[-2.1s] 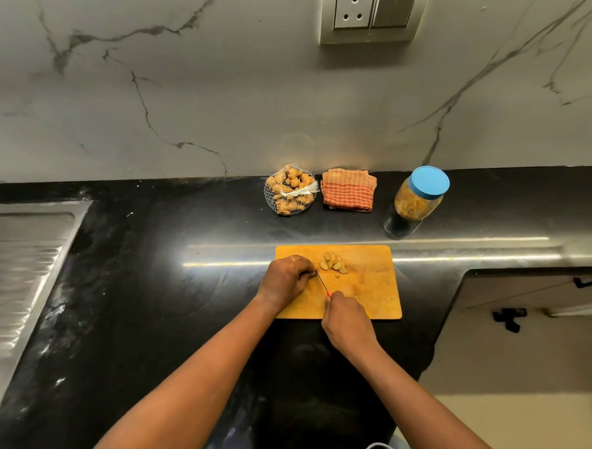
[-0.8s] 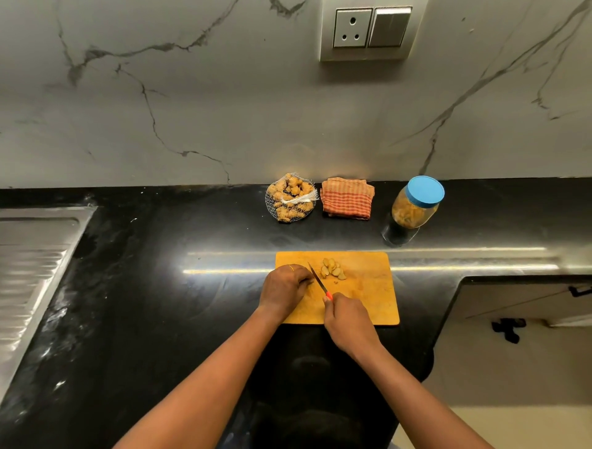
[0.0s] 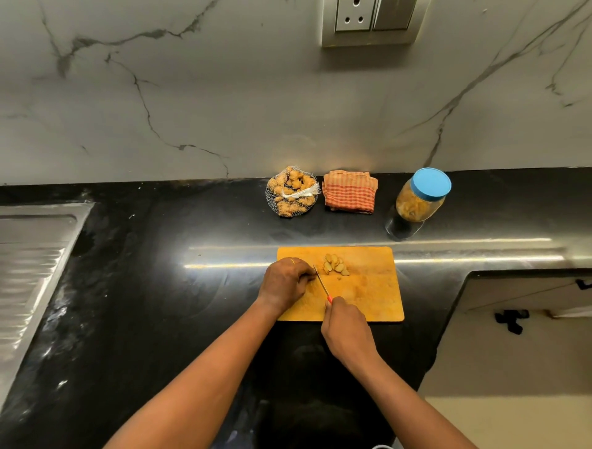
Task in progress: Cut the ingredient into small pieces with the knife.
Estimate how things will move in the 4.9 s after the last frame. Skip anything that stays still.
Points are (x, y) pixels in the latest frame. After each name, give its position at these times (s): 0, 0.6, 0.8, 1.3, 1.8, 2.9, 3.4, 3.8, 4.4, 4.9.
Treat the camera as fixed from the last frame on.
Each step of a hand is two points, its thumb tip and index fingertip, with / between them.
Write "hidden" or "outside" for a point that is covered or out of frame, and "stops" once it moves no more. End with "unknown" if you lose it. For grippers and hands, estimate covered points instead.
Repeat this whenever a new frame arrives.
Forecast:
small knife with orange-red handle: (328, 297) (329, 294) (330, 297) (332, 297) (325, 296) (327, 300) (328, 298) (325, 297) (326, 287) (362, 277)
piece of ginger: (313, 276) (313, 275) (313, 275) (312, 276) (310, 274) (309, 275) (310, 274) (307, 268) (303, 259) (299, 252)
left hand: (309, 280)/(313, 275) (309, 278)/(312, 274) (310, 275)/(313, 273) (308, 275)/(312, 272) (310, 277)/(307, 271) (301, 273)/(307, 271) (308, 275)/(307, 270) (294, 274)/(291, 274) (297, 257)/(299, 254) (298, 257)/(302, 247)
right hand: (328, 299)/(331, 306) (330, 298)/(331, 303) (329, 299)/(329, 313) (330, 298)/(327, 316) (324, 296)/(325, 306) (330, 306)/(330, 309) (325, 300)/(327, 318) (322, 291)/(327, 315) (325, 285)/(328, 316) (356, 272)/(360, 300)

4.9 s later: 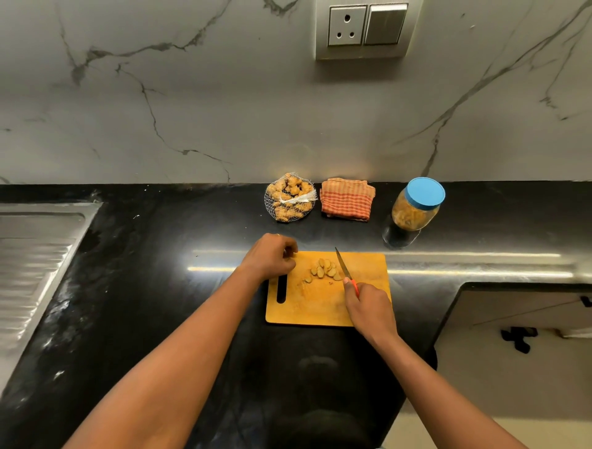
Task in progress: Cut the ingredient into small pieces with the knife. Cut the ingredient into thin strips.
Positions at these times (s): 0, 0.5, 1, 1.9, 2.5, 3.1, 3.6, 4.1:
small knife with orange-red handle: (352, 282) (355, 284) (358, 290) (377, 288) (372, 300) (368, 305) stops
bunch of ginger slices: (326, 269) (333, 271) (332, 271) (356, 283) stops
left hand: (291, 261)/(296, 252) (337, 269)/(332, 257) (330, 268)/(330, 253) (360, 279)/(357, 273) stops
right hand: (347, 278)/(350, 305) (350, 280)/(355, 304) (353, 285)/(357, 310) (375, 292)/(374, 305) (372, 303)/(374, 310) (366, 308)/(368, 314) stops

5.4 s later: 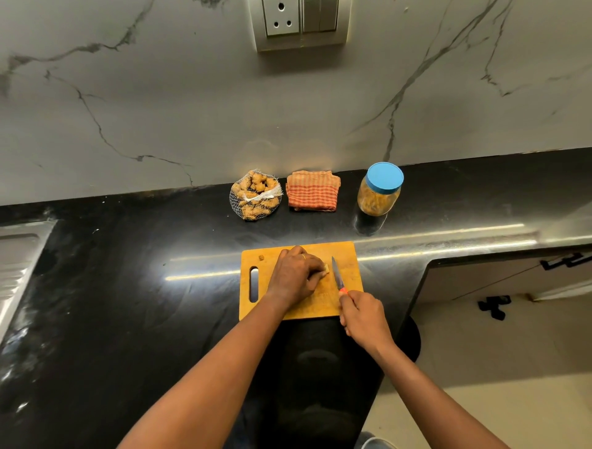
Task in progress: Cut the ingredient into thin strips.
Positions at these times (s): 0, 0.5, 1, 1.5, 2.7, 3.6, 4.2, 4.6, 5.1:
small knife with orange-red handle: (342, 290) (340, 294) (339, 297) (338, 295) (339, 295) (335, 295) (339, 303) (337, 299) (335, 295)
right hand: (343, 289)/(340, 314) (341, 296)/(341, 310) (337, 300)/(341, 306) (339, 301)/(343, 310) (338, 296)/(342, 301) (335, 297)/(338, 303) (337, 304)/(342, 313) (336, 298)/(341, 308) (336, 300)/(339, 308)

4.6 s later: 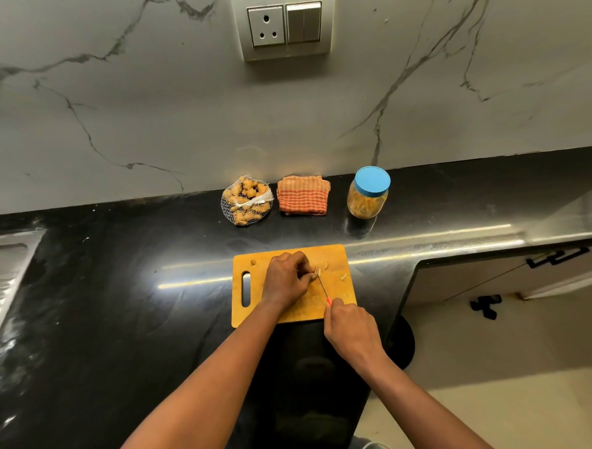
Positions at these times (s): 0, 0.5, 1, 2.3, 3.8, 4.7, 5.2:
left hand: (316, 277)/(309, 271) (315, 277)/(309, 272) (316, 277)/(309, 271) (314, 277)/(309, 270) (305, 269)/(307, 265) (301, 280)/(302, 275) (308, 285)/(308, 280)

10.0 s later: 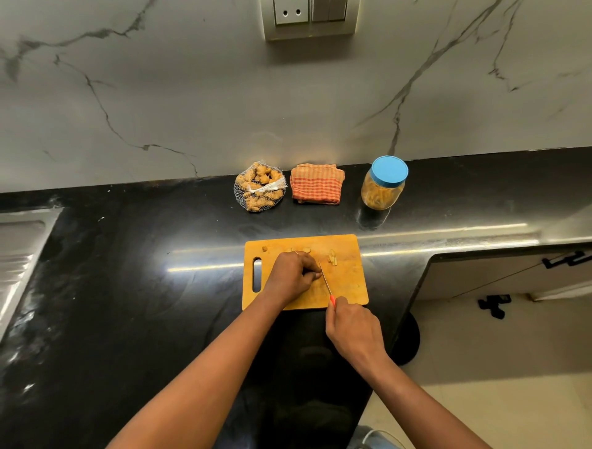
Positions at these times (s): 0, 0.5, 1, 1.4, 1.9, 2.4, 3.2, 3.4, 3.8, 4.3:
right hand: (329, 300)/(337, 310) (334, 304)/(341, 316) (329, 297)/(336, 307) (327, 297)/(335, 306) (332, 302)/(339, 314) (329, 295)/(337, 305) (338, 305)/(341, 332) (337, 307)/(337, 332) (343, 300)/(346, 328) (329, 296)/(336, 304)

